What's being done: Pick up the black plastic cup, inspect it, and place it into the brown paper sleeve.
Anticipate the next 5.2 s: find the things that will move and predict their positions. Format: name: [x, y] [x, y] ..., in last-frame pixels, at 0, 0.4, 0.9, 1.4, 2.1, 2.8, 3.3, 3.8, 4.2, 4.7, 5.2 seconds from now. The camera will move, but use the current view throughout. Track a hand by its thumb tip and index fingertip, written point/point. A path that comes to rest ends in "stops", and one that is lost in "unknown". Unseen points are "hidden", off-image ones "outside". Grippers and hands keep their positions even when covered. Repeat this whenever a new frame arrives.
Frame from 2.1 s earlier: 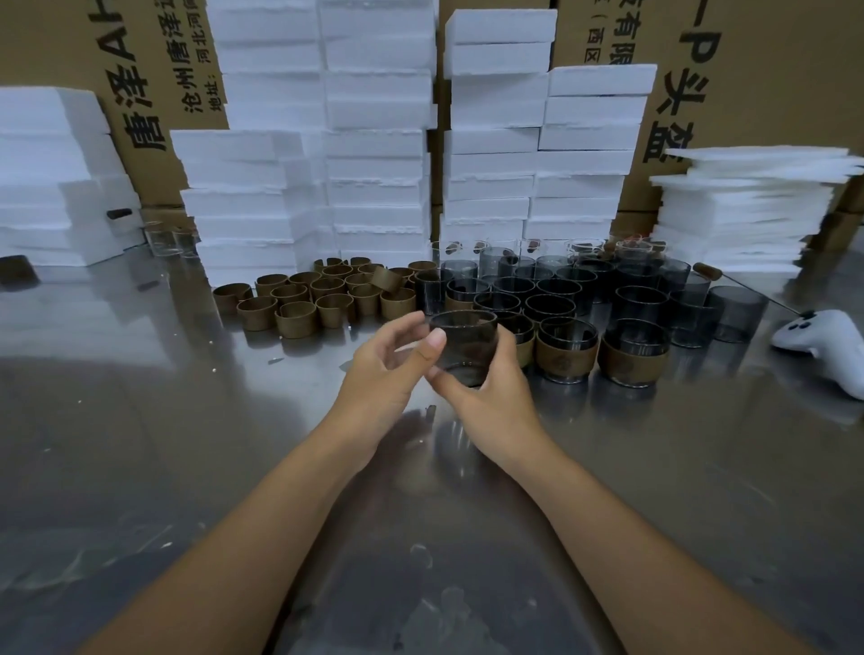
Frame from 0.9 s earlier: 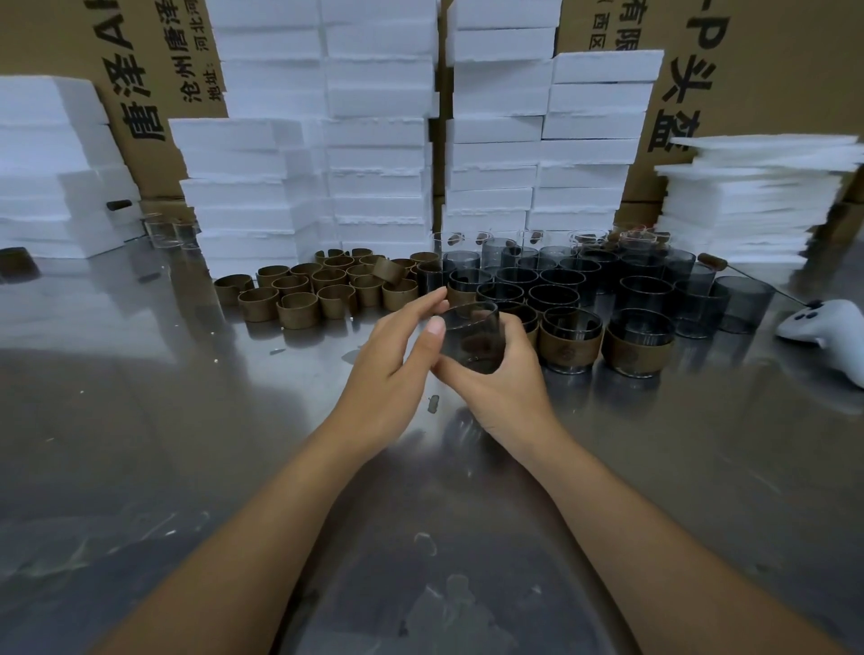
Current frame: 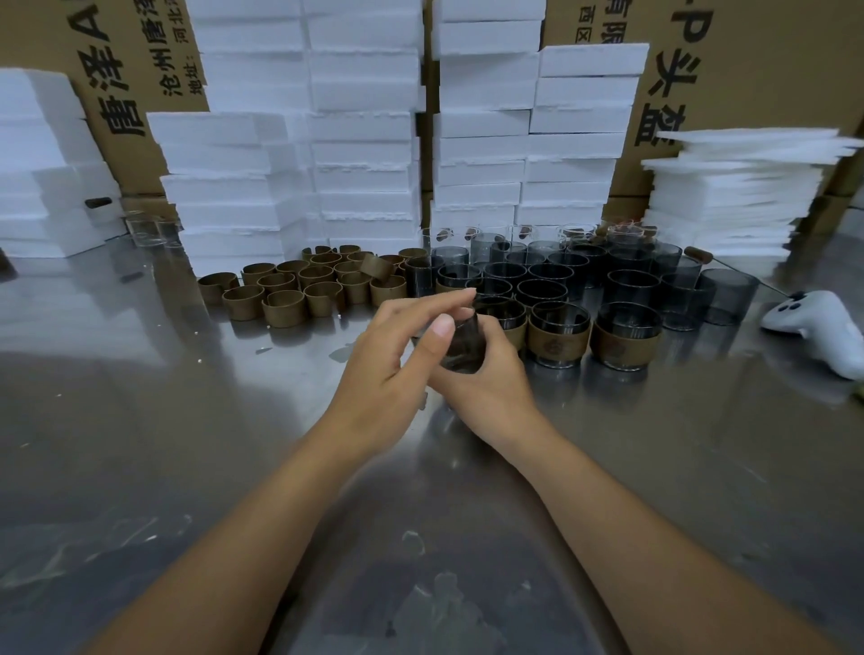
smoky black plastic cup: [459, 340] [459, 334] [461, 333] [451, 340] [456, 342] [457, 337] [440, 338] [423, 329] [442, 337] stops
left hand: [446, 314]/[476, 286] [420, 301]/[452, 289] [416, 313]/[442, 301] [423, 308]/[448, 289] [446, 317]/[477, 303] [415, 311]/[438, 304] [459, 350]/[445, 310] [453, 337]/[426, 292] [468, 357]/[443, 302] [459, 354]/[439, 294] [459, 363]/[438, 298]
right hand: [410, 355]/[439, 322] [418, 352]/[450, 318] [421, 344]/[453, 317] [410, 362]/[433, 323] [410, 357]/[442, 322] [418, 349]/[450, 317] [401, 372]/[436, 310] [476, 329]/[464, 325] [466, 323]/[433, 329] [468, 313]/[405, 350] [467, 322]/[441, 334]

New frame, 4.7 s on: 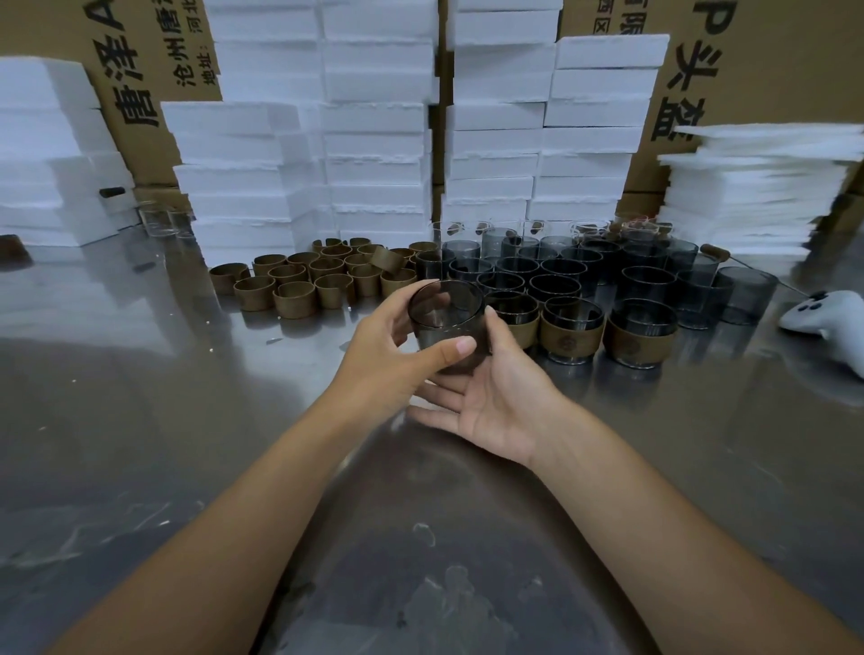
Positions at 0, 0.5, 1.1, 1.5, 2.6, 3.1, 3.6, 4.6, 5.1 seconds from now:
smoky black plastic cup: [450, 324] [450, 329] [455, 318] [445, 316] [436, 321] [441, 313] [438, 300] [449, 312] [444, 301]
left hand: [472, 347]/[452, 287] [471, 357]/[450, 291] [473, 337]/[460, 281] [464, 338]/[447, 272] [441, 302]/[454, 308] [440, 308]/[449, 309] [423, 287]/[454, 290] [436, 302]/[451, 299] [418, 287]/[452, 297]
right hand: [481, 306]/[416, 343] [479, 316]/[453, 327] [485, 299]/[434, 306] [481, 298]/[411, 346] [450, 288]/[429, 307] [443, 296]/[442, 304] [471, 286]/[450, 291] [441, 296]/[432, 300] [465, 287]/[436, 310]

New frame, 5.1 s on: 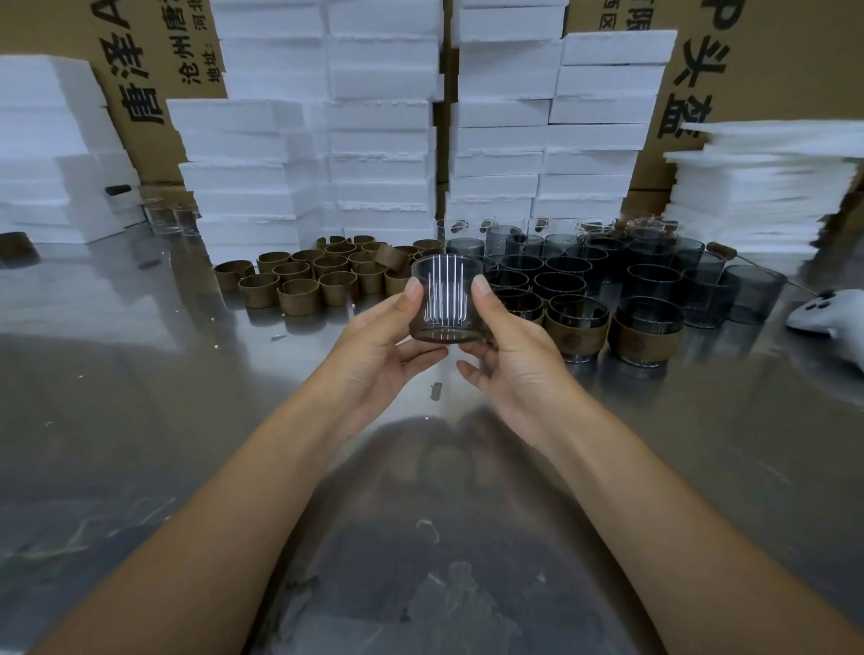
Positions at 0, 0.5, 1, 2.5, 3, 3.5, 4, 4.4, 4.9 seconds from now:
brown paper sleeve: [300, 297] [300, 297] [300, 297] [300, 297] [300, 297] [300, 297] [300, 297] [306, 293] [412, 289]
left hand: [423, 284]/[456, 294] [443, 303]/[454, 303] [424, 288]/[460, 303] [462, 322]/[447, 275] [438, 305]/[437, 302] [414, 295]/[421, 302] [306, 306]/[289, 277] [319, 298]/[310, 301] [421, 262]/[433, 285]
right hand: [469, 284]/[441, 307] [447, 292]/[450, 289] [470, 285]/[446, 298] [491, 284]/[457, 302] [440, 308]/[455, 299] [469, 296]/[464, 306] [462, 291]/[448, 312] [461, 293]/[445, 311] [457, 299]/[449, 315]

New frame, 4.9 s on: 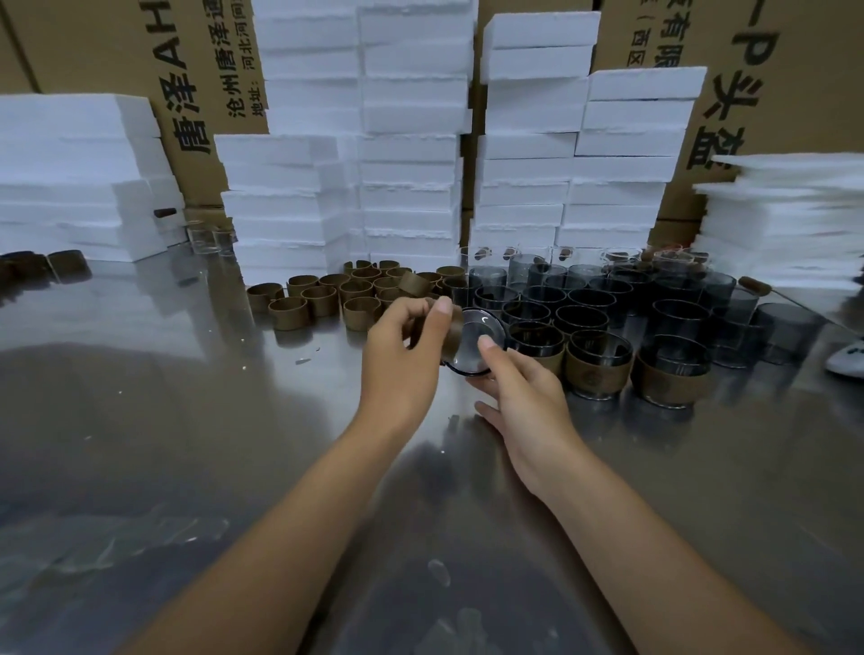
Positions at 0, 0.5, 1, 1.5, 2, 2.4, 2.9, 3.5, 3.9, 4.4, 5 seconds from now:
smoky black plastic cup: [473, 342] [495, 355] [483, 367] [485, 364] [487, 354] [488, 350] [491, 346] [487, 337] [485, 335] [485, 341] [467, 373]
brown paper sleeve: [432, 328] [467, 323] [477, 337] [485, 335] [489, 333] [489, 330] [492, 331] [489, 332] [485, 340] [486, 349] [463, 367]
left hand: [442, 298]/[453, 320] [484, 347]/[455, 285] [508, 363]/[474, 289] [474, 323]/[476, 279] [480, 331]/[498, 321] [473, 329]/[495, 318] [464, 317]/[494, 321] [471, 333]/[486, 336] [464, 336]/[478, 333] [464, 340]/[477, 335] [452, 334]/[465, 321]
right hand: [476, 333]/[468, 348] [502, 321]/[477, 329] [518, 305]/[462, 319] [498, 321]/[474, 323] [504, 315]/[474, 322] [511, 317]/[480, 320] [515, 318]/[481, 323] [534, 310]/[473, 330] [518, 314]/[485, 328] [513, 320]/[488, 340] [494, 335]/[450, 358]

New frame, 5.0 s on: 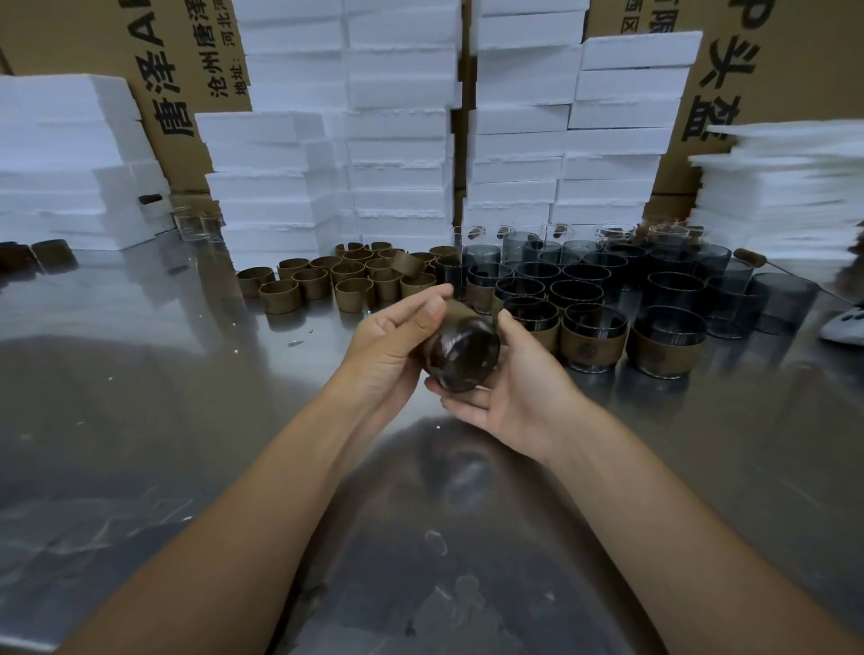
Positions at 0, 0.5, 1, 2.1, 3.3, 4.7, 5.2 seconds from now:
smoky black plastic cup: [460, 347] [468, 319] [487, 348] [567, 349] [562, 327] stops
brown paper sleeve: [456, 340] [465, 315] [481, 358] [567, 363] [564, 338] stops
smoky black plastic cup: [672, 290] [672, 290] [672, 290] [672, 290] [668, 276] [524, 271] [476, 335]
left hand: [444, 307]/[458, 295] [445, 302]/[469, 317] [453, 324]/[469, 316] [441, 319]/[449, 309] [449, 322]/[460, 313] [434, 309]/[445, 303] [450, 317]/[455, 316]
right hand: [487, 309]/[444, 334] [479, 303]/[488, 290] [455, 328]/[505, 291] [530, 337]/[590, 294] [642, 275]/[644, 266] [520, 266]/[539, 249] [439, 343]/[493, 277]

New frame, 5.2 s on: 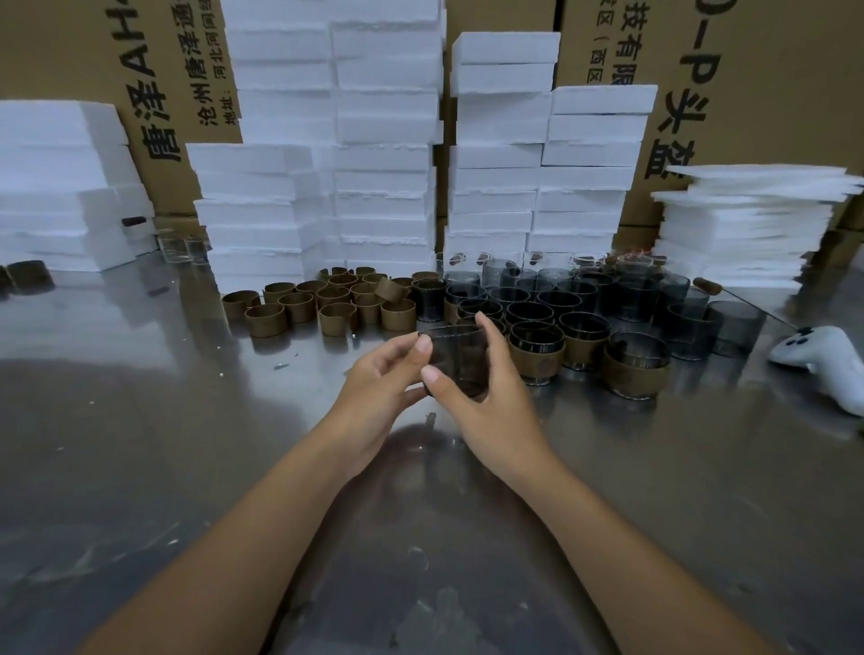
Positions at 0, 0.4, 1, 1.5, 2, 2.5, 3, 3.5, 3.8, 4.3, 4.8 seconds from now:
smoky black plastic cup: [455, 361] [467, 362] [468, 361] [451, 377] [466, 372] [482, 365] [461, 370] [466, 376] [475, 371] [472, 365] [461, 367]
left hand: [432, 343]/[437, 341] [429, 332]/[432, 314] [440, 349]/[450, 321] [461, 356]/[466, 315] [476, 370]/[495, 340] [445, 348]/[462, 324] [437, 339]/[450, 317] [456, 340]/[480, 324] [460, 343]/[483, 331] [435, 338]/[453, 330] [436, 341]/[449, 323]
right hand: [422, 367]/[472, 305] [435, 367]/[466, 331] [431, 368]/[466, 331] [419, 402]/[437, 344] [429, 390]/[446, 352] [442, 371]/[472, 345] [425, 393]/[442, 348] [417, 398]/[434, 354] [428, 384]/[447, 354] [436, 375]/[457, 352] [424, 385]/[442, 347]

